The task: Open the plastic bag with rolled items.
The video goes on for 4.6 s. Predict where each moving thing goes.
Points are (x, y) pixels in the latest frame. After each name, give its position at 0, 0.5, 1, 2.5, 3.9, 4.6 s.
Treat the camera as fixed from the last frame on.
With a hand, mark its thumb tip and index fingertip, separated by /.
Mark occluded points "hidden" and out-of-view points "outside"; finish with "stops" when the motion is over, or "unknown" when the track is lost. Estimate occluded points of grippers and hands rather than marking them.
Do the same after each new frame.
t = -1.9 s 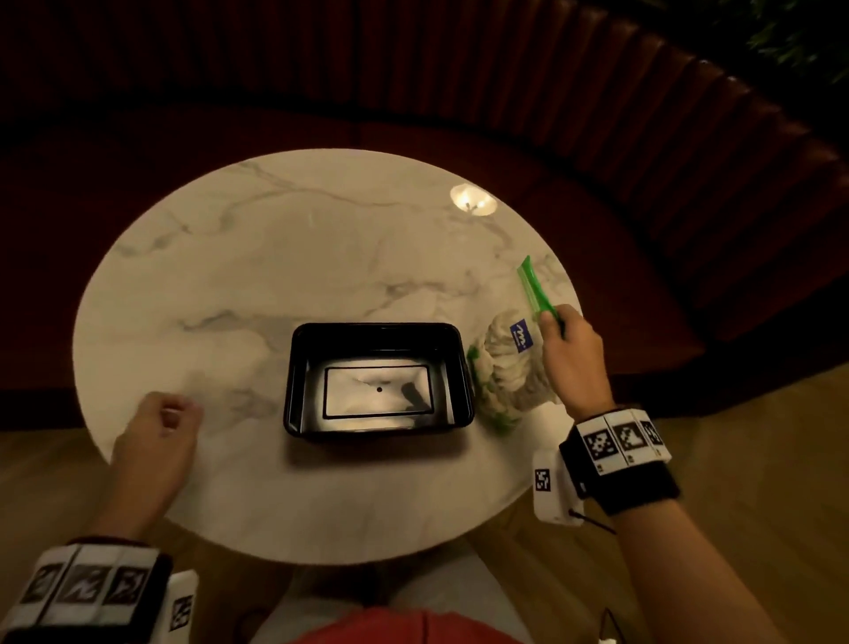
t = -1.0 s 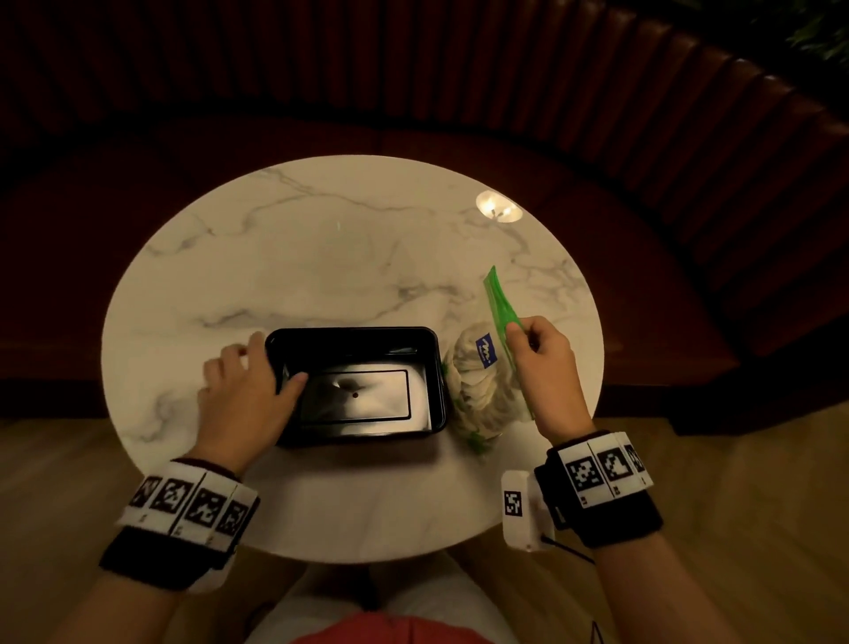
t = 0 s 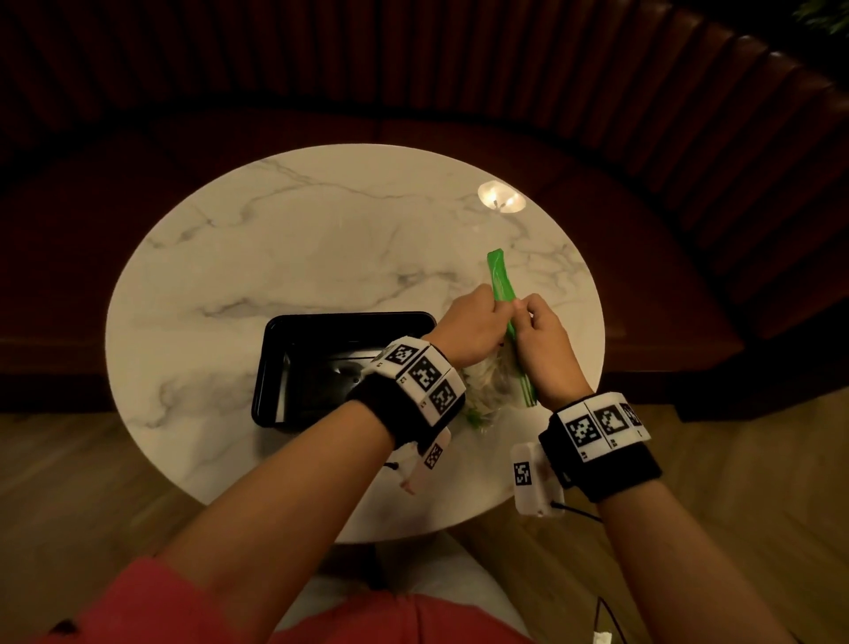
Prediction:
clear zip bag with green trim: (496, 370) (516, 353) (530, 331) (518, 322) (506, 332) (506, 329)
left hand: (510, 299)/(501, 316) (497, 311)/(480, 311) (490, 307)/(519, 288) (476, 339)/(502, 311) (467, 392)/(492, 368) (478, 370)/(503, 325)
right hand: (514, 298)/(507, 321) (571, 285)/(572, 284) (580, 281)/(560, 271) (565, 347)/(552, 312) (508, 352)/(506, 369) (546, 347)/(541, 344)

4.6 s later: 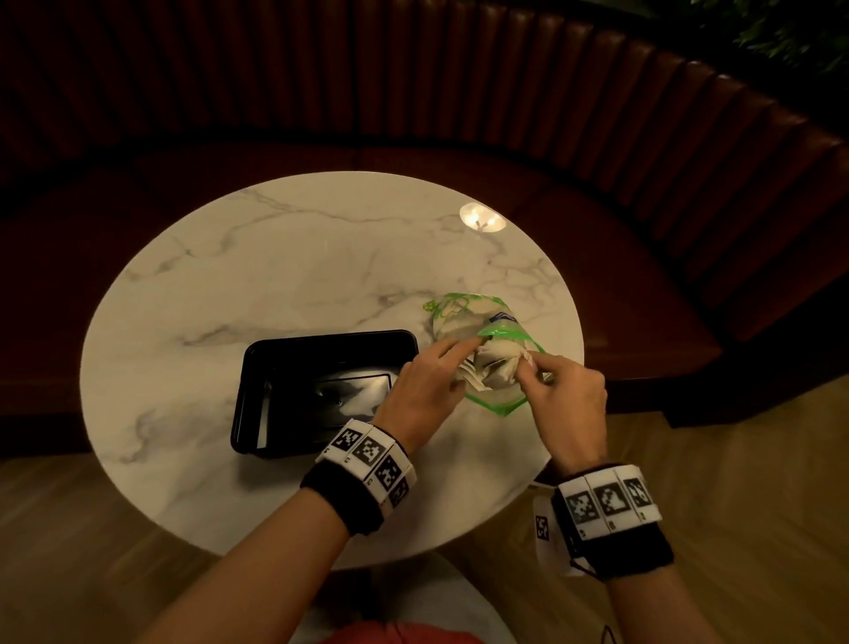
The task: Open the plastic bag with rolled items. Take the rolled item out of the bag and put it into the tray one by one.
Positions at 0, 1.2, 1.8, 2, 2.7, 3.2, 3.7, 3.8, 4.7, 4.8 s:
black plastic tray: (328, 392) (349, 424) (361, 433) stops
clear zip bag with green trim: (480, 341) (467, 356) stops
bunch of rolled tea bags: (496, 363) (373, 396) (333, 434) (322, 445) (288, 414) (281, 436) (264, 439) (255, 437) (197, 443) (196, 445)
rolled white tea bag: hidden hidden hidden hidden hidden hidden (308, 428) (301, 426) (302, 393) (300, 398)
left hand: (457, 383)/(479, 338) (353, 502)/(363, 477) (291, 391)/(307, 386) (318, 379)/(353, 401) (315, 424)/(322, 400) (292, 436)/(303, 408) (278, 418)/(280, 403) (271, 413)/(274, 400) (192, 418)/(212, 409) (187, 419)/(211, 410)
right hand: (521, 357)/(517, 355) (390, 392)/(376, 401) (343, 412)/(347, 421) (320, 416)/(327, 432) (300, 416)/(316, 394) (310, 415)/(313, 414) (333, 411)/(309, 408) (327, 420)/(299, 403) (291, 384)/(293, 382) (285, 386)/(288, 383)

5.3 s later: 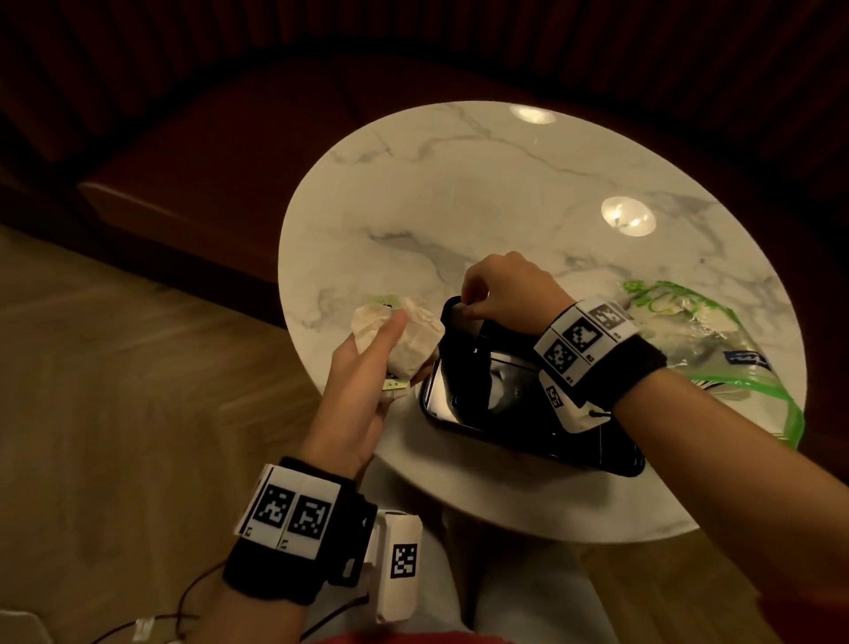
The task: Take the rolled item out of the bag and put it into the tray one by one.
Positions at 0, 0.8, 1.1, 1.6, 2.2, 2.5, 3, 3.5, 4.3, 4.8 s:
bunch of rolled tea bags: (397, 339) (386, 330) (404, 355) (403, 356) (408, 365) (398, 357) (384, 337) (394, 328) (390, 314) (390, 332)
rolled white tea bag: (467, 320) (464, 358) (464, 358) (464, 358) hidden hidden hidden hidden hidden hidden
rolled white tea bag: hidden hidden (441, 337) (452, 329) (457, 331) (459, 332) (463, 334) (458, 326) (472, 324) (492, 324)
left hand: (401, 311)/(413, 310) (395, 300)/(407, 296) (420, 306)/(443, 308) (445, 350)/(437, 343) (438, 378)/(438, 377) (428, 364)/(427, 362) (413, 335)/(414, 326) (424, 309)/(431, 306) (440, 323)/(429, 308) (431, 330)/(424, 325)
right hand: (456, 310)/(465, 306) (427, 311)/(435, 325) (456, 312)/(454, 320) (473, 289)/(466, 315) (456, 377)/(463, 356) (455, 368)/(447, 360) (480, 322)/(476, 338) (472, 312)/(446, 317) (475, 333)/(460, 316) (487, 332)/(486, 321)

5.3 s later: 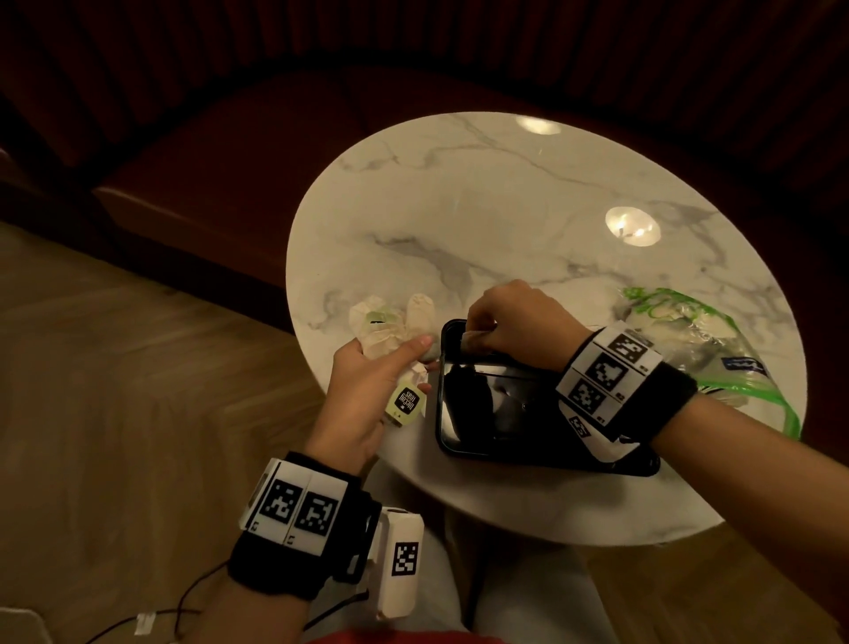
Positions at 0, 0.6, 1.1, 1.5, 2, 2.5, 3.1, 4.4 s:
bunch of rolled tea bags: (391, 335) (391, 335) (392, 333) (394, 333) (398, 336) (376, 342) (382, 347) (384, 344)
rolled white tea bag: hidden hidden hidden hidden (443, 325) (481, 327) (466, 338) (467, 339)
left hand: (429, 337)/(421, 332) (429, 338)/(421, 330) (428, 338)/(422, 332) (430, 338)/(425, 331) (443, 337)/(435, 327) (419, 338)/(411, 328) (421, 331)/(423, 342) (415, 324)/(422, 337)
right hand: (465, 340)/(469, 341) (464, 324)/(463, 320) (477, 321)/(475, 319) (478, 317)/(482, 313) (443, 300)/(439, 299) (488, 308)/(482, 310) (462, 326)/(467, 327) (461, 315)/(465, 311)

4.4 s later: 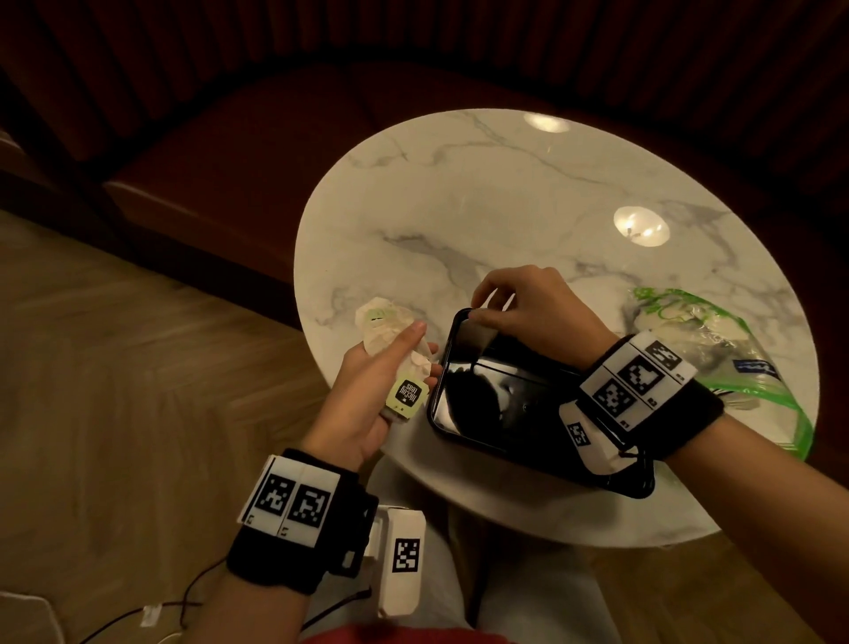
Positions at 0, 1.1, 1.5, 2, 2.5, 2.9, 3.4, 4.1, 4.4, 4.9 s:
bunch of rolled tea bags: (391, 341) (386, 339) (395, 341) (394, 347) (388, 348) (393, 353) (405, 355) (403, 350) (404, 344) (393, 323)
rolled white tea bag: hidden (451, 308) (458, 301) (474, 320) (476, 343) (473, 345) (473, 355) stops
rolled white tea bag: hidden hidden hidden hidden hidden hidden hidden (423, 360) (448, 331) (464, 317)
left hand: (424, 322)/(430, 335) (405, 297)/(426, 306) (437, 326)/(434, 310) (434, 337)/(431, 326) (428, 338)/(424, 334) (425, 333)/(425, 337) (388, 295)/(443, 318) (384, 298)/(434, 325) (427, 305)/(446, 324) (443, 319)/(434, 307)
right hand: (470, 313)/(473, 309) (456, 313)/(453, 309) (456, 311)/(460, 291) (481, 290)/(472, 281) (469, 332)/(466, 325) (470, 321)/(477, 318) (435, 332)/(433, 324) (427, 334)/(423, 328) (459, 298)/(454, 297) (483, 318)/(477, 303)

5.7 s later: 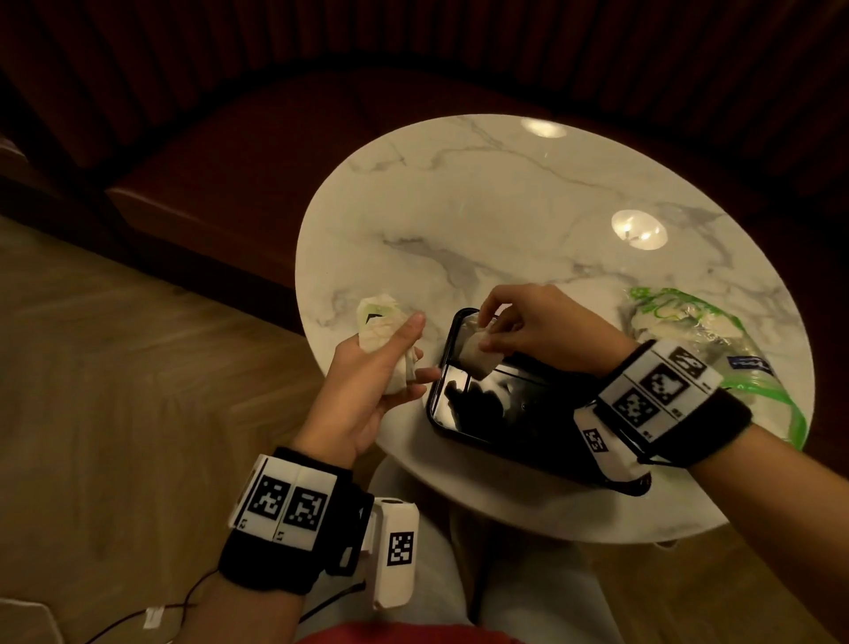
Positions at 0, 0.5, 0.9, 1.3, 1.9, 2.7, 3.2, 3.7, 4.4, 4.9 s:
bunch of rolled tea bags: (385, 335) (397, 349) (411, 338) (415, 322) (393, 319) (381, 325) (415, 359) stops
rolled white tea bag: hidden hidden hidden (440, 348) (458, 325) (487, 332) (465, 373) (475, 353) (462, 357) (462, 357)
left hand: (422, 312)/(421, 325) (410, 321)/(426, 325) (418, 339)/(438, 312) (438, 333)/(454, 312) (440, 331)/(432, 310) (424, 329)/(413, 326) (440, 385)/(435, 375) stops
right hand: (478, 342)/(478, 329) (464, 330)/(467, 322) (435, 323)/(435, 315) (448, 320)/(445, 305) (475, 304)/(470, 306) (472, 344)/(476, 323) (455, 380)/(450, 384) (468, 344)/(473, 329) (491, 372)/(485, 365) (483, 394)/(452, 379)

